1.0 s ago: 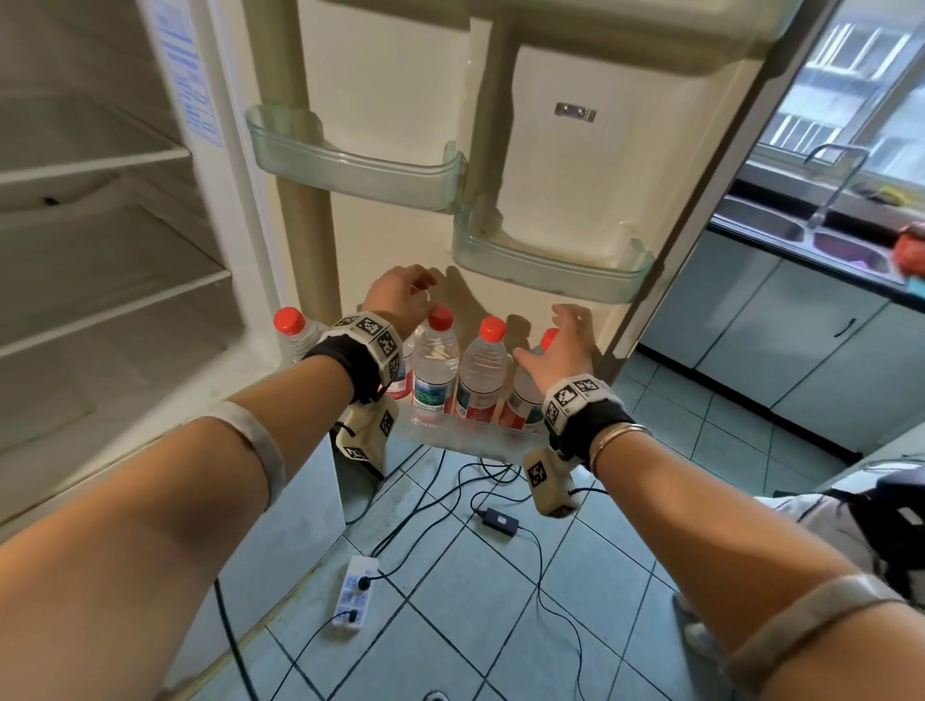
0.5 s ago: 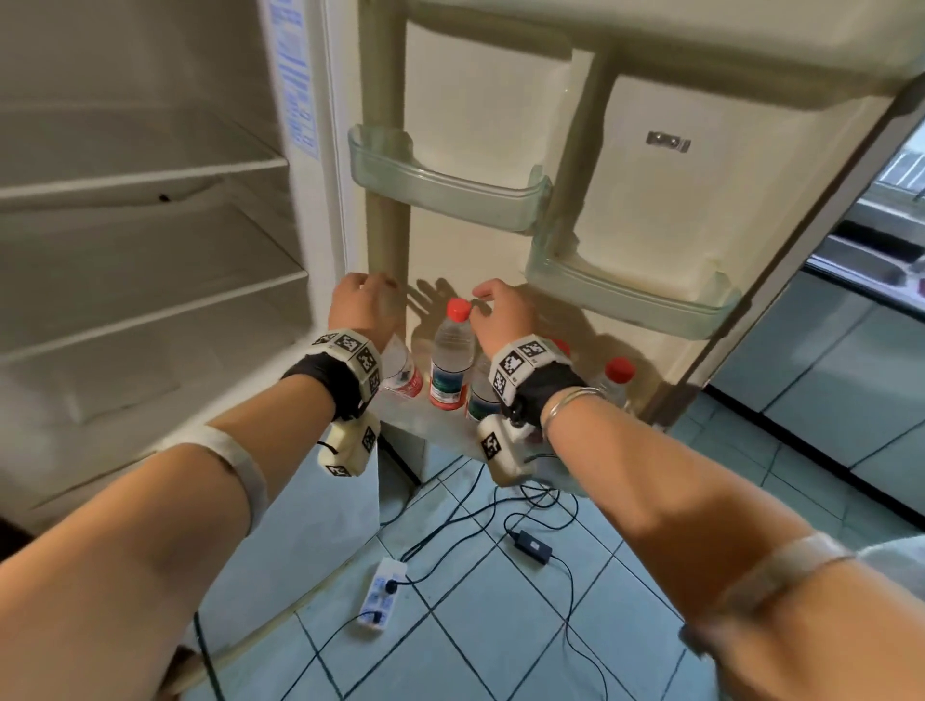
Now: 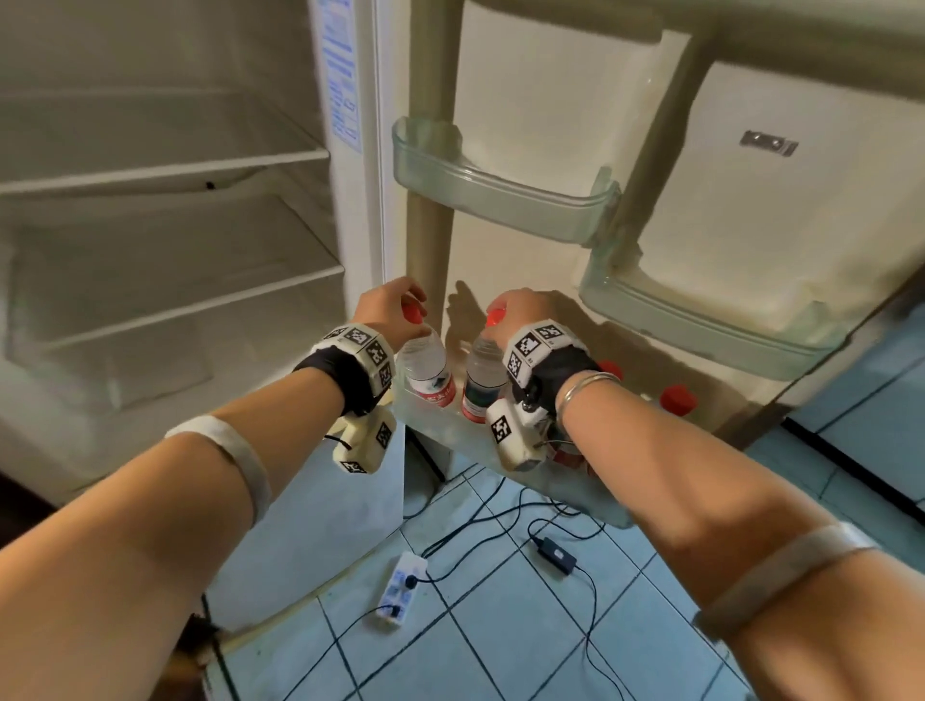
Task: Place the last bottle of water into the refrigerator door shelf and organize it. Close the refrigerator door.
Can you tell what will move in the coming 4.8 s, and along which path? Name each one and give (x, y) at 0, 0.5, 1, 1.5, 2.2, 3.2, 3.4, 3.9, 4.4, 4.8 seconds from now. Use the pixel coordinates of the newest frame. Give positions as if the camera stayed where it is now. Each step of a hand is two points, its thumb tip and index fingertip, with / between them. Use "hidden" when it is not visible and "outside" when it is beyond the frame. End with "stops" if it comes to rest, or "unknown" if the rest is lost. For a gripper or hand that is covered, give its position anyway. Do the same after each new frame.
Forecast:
water bottle with red cap and red-white label: (425, 361) (445, 358) (447, 362) (444, 362) (446, 362) (425, 344) (425, 344) (425, 344) hidden hidden
water bottle with red cap and green label: (486, 369) (486, 376) (483, 378) (481, 376) (483, 392) (483, 392) (483, 392) (483, 392) hidden hidden
refrigerator door: (636, 224) (636, 224) (636, 224) (636, 224) (636, 224) (642, 240) (644, 245) (631, 332) (445, 509) (111, 467)
left hand: (430, 331)/(425, 303) (465, 325)/(467, 300) (456, 330)/(466, 299) (444, 329)/(459, 304) (454, 328)/(454, 303) (510, 408)/(502, 385) (501, 422)/(490, 400) (450, 500)/(445, 472) (138, 681)/(148, 622) outside
right hand: (488, 334)/(487, 321) (484, 339)/(491, 323) (488, 334)/(491, 319) (482, 333)/(485, 316) (555, 324)/(552, 302) (841, 362)/(907, 313) (824, 365)/(899, 318) (821, 466)/(870, 420) outside/(550, 534) outside/(96, 522)

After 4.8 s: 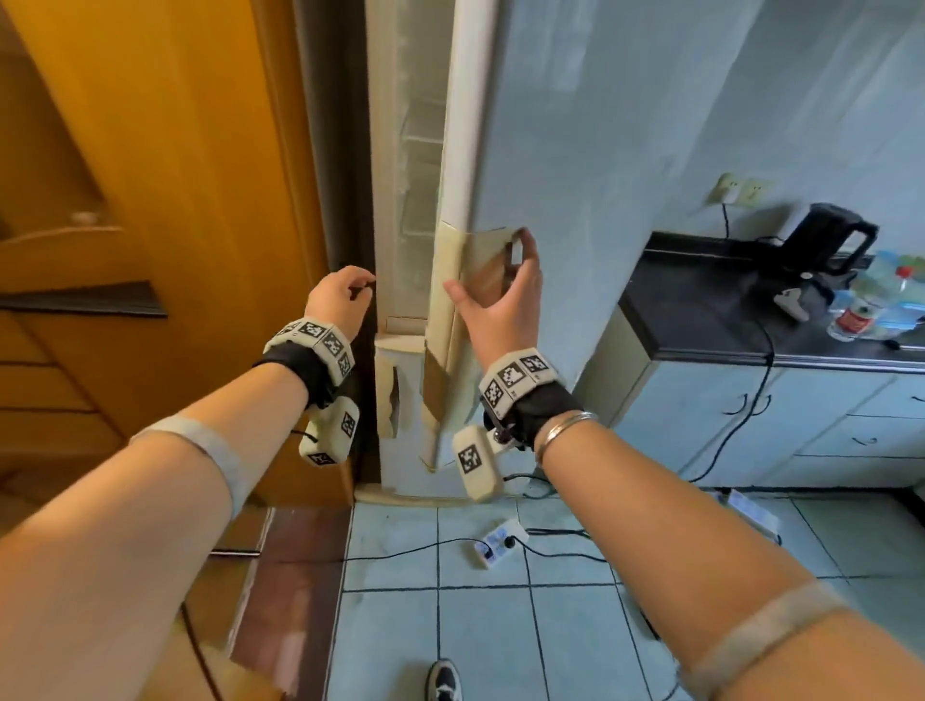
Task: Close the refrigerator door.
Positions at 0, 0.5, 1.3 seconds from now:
refrigerator door: (556, 202) (525, 112) (526, 116)
left hand: (365, 287)/(371, 274) (328, 219)/(328, 208) (333, 206)/(335, 194)
right hand: (447, 281)/(523, 235) (399, 219)/(425, 153) (435, 210)/(439, 153)

